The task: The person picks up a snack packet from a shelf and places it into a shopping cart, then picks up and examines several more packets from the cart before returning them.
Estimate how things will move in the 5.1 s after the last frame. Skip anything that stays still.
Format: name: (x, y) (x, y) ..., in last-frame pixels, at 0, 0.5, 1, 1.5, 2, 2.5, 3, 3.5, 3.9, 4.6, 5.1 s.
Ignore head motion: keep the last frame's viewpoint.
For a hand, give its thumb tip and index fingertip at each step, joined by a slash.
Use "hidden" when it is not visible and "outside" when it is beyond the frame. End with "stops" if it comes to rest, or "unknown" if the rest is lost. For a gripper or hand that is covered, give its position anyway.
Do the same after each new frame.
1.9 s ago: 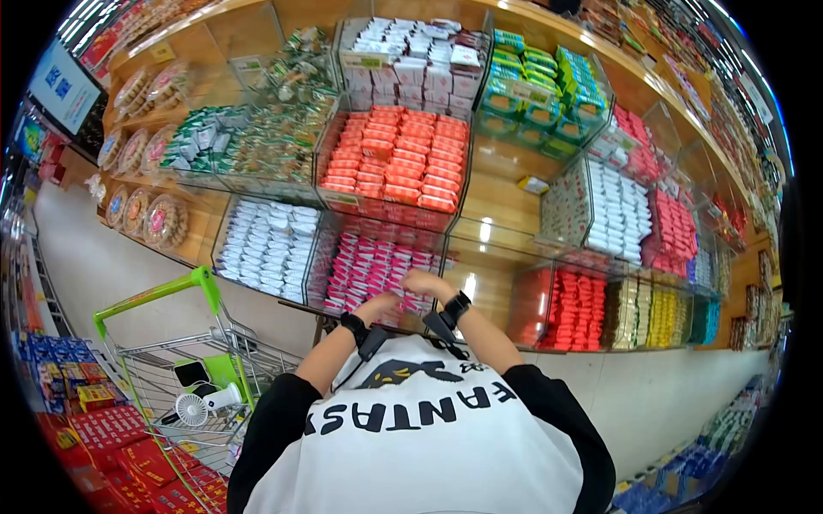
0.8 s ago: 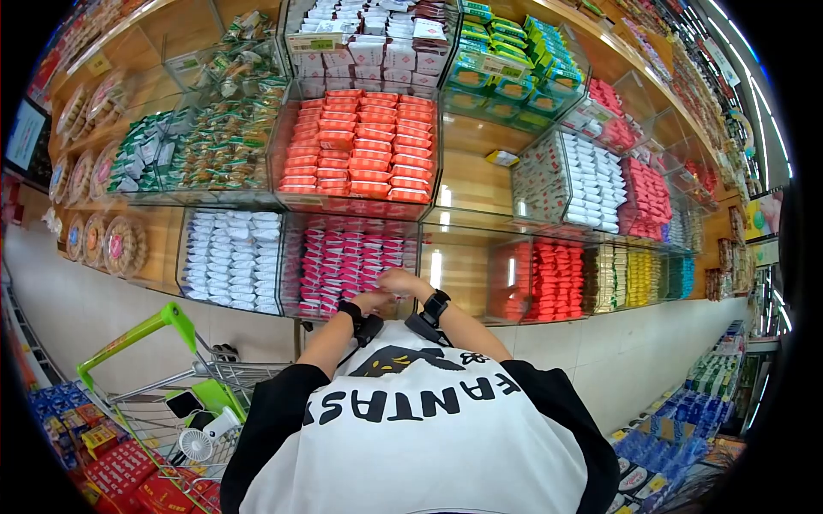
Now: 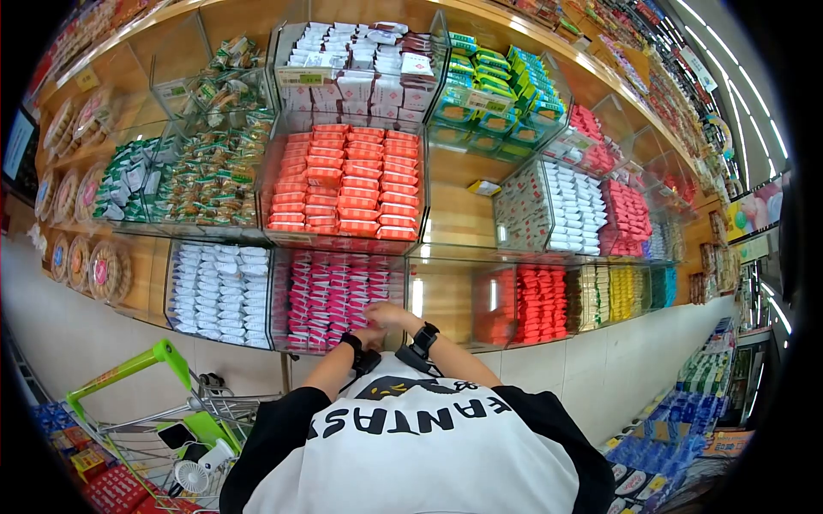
pink and white snack packets: hidden hidden hidden (373, 322) (372, 319) (356, 302) (338, 333) (344, 395) (341, 412) (313, 461) (286, 495)
left hand: (388, 325)/(391, 331) (388, 323)/(384, 332) (382, 323)/(385, 326) (374, 309)/(375, 320) (366, 298)/(368, 304) (341, 313)/(329, 286) (338, 353)/(318, 331) (337, 403)/(326, 392) (331, 423)/(331, 416) (309, 471)/(314, 464) (284, 505)/(289, 497)
right hand: (363, 314)/(363, 316) (363, 313)/(362, 311) (362, 310)/(362, 309) (364, 299)/(364, 309) (365, 287)/(362, 308) (361, 312)/(354, 281) (348, 350)/(333, 312) (351, 401)/(337, 382) (345, 413)/(332, 399) (314, 464)/(301, 451) (286, 498)/(272, 486)

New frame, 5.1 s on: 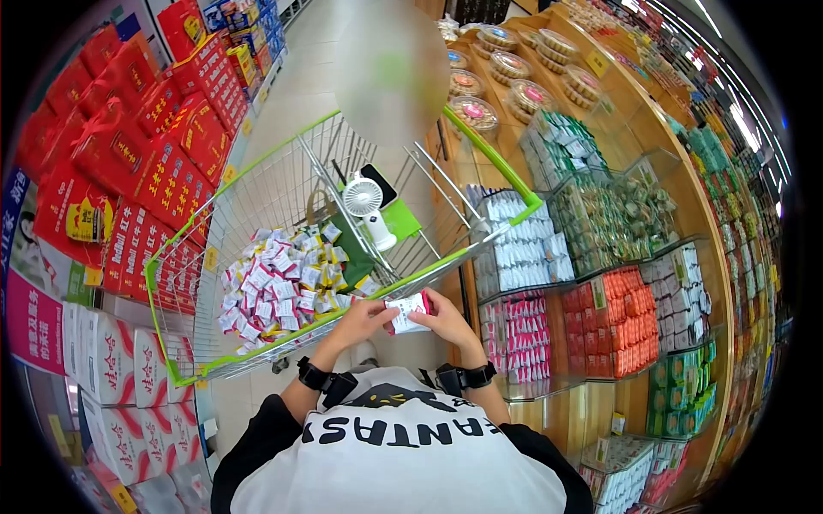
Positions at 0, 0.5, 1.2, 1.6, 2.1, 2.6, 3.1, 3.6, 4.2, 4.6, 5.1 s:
pink and white snack packets: (408, 312) (320, 298) (271, 314) (246, 277) hidden hidden hidden hidden hidden hidden hidden
left hand: (396, 309)/(395, 314) (307, 298)/(310, 302) (266, 322)/(269, 322) (239, 290)/(242, 287) (263, 312)/(264, 307) (271, 305)/(269, 297) (280, 309)/(281, 301) (320, 305)/(323, 302) (361, 314)/(363, 312) (423, 343)/(426, 338) (490, 376)/(489, 374)
right hand: (409, 312)/(411, 297) (321, 299)/(325, 283) (276, 306)/(276, 294) (251, 271)/(254, 245) (292, 285)/(287, 282) unknown

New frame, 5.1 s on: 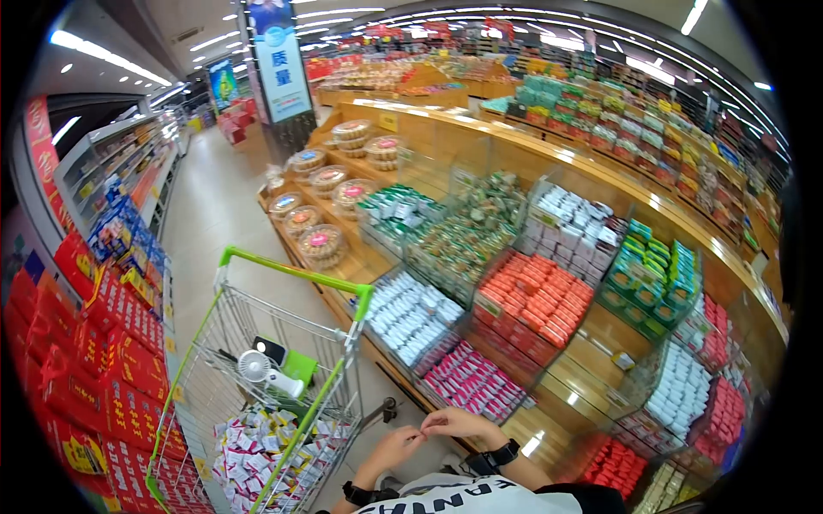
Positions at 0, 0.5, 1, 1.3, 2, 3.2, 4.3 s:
left hand: (422, 436)/(423, 435) (502, 423)/(500, 424) (486, 398)/(489, 397) (490, 389)/(492, 390) (493, 392)/(491, 401) (508, 393)/(504, 409) (486, 426)/(496, 422)
right hand: (428, 428)/(424, 428) (510, 418)/(504, 416) (528, 395)/(524, 390) (522, 382)/(520, 377) (507, 375)/(499, 387) (510, 380)/(492, 392) (502, 387)/(487, 400)

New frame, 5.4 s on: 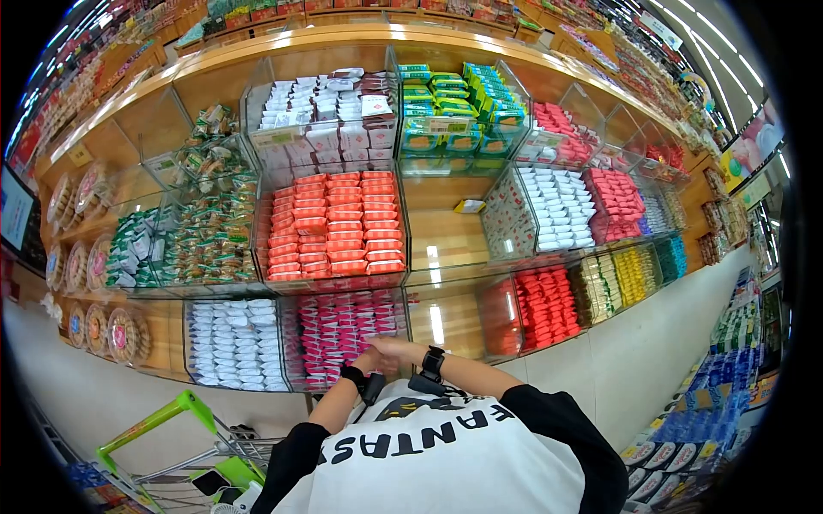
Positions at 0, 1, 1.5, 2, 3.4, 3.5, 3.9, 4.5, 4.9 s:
pink and white snack packets: hidden (332, 326) (343, 349) (353, 404) (331, 509) outside outside outside outside
left hand: (391, 357)/(396, 348) (330, 343)/(328, 326) (336, 366)/(323, 344) outside outside/(322, 513) outside outside outside outside
right hand: (365, 340)/(371, 353) (340, 357)/(329, 317) (344, 360)/(335, 333) (357, 403)/(341, 388) (330, 508)/(311, 503) outside/(308, 511) outside outside outside

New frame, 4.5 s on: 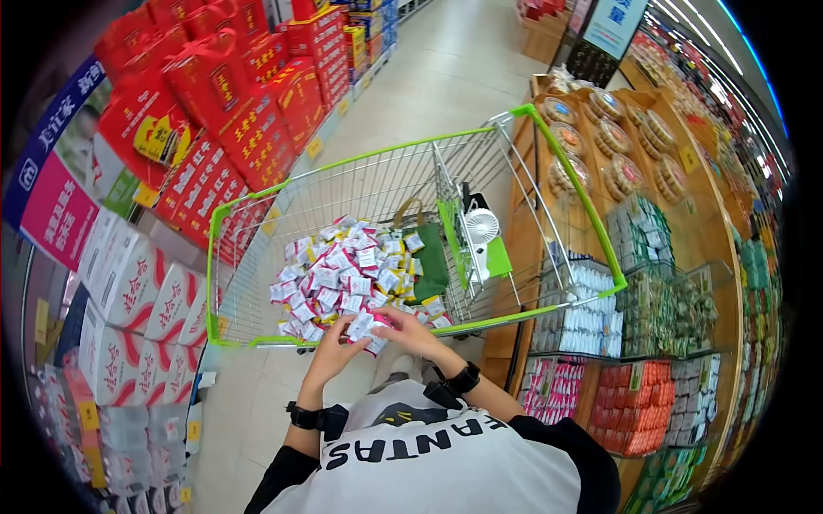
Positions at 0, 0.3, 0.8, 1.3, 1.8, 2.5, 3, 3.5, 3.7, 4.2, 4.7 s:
pink and white snack packets: (368, 329) (347, 316) (362, 310) (368, 306) hidden hidden hidden hidden hidden hidden hidden
left hand: (369, 339)/(358, 315) (347, 326)/(328, 306) (352, 316)/(340, 310) (361, 310)/(354, 306) (301, 276)/(296, 267) (337, 296)/(341, 291) (386, 287)/(392, 282) (413, 295)/(423, 293) (422, 301)/(433, 301) (448, 310)/(459, 309) (509, 352)/(518, 353)
right hand: (375, 329)/(372, 310) (361, 318)/(360, 298) (374, 302)/(377, 294) (378, 298)/(382, 292) (371, 269)/(366, 259) (381, 288)/(375, 287) (402, 294)/(398, 291) (427, 313)/(427, 298) (435, 321)/(436, 305) (456, 331)/(458, 313) (508, 371)/(513, 354)

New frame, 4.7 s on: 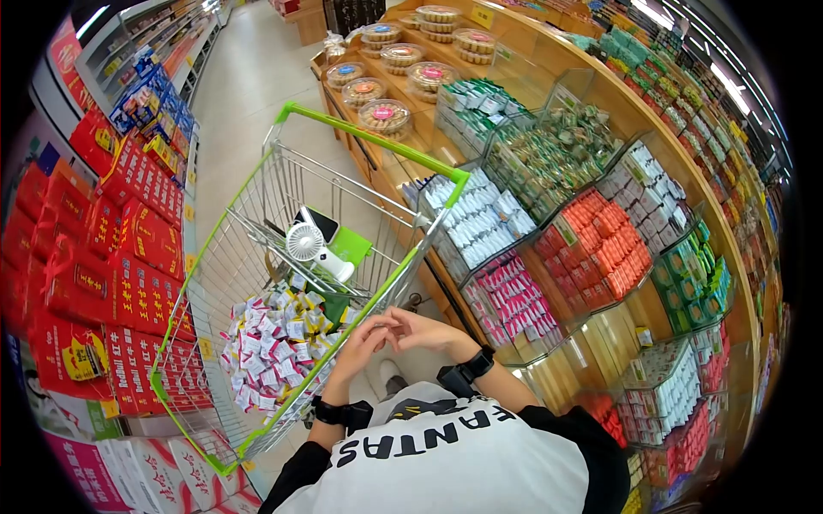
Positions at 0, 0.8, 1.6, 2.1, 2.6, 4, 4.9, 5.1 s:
left hand: (384, 328)/(395, 322) (487, 329)/(492, 326) (559, 329)/(572, 319) (571, 303)/(583, 295) (569, 292)/(580, 289) (541, 330)/(541, 328) (542, 342)/(541, 338) (537, 347)/(542, 341)
right hand: (396, 345)/(389, 328) (485, 341)/(488, 326) (577, 333)/(577, 323) (605, 309)/(606, 304) (605, 299)/(601, 297) (575, 301)/(561, 306) stops

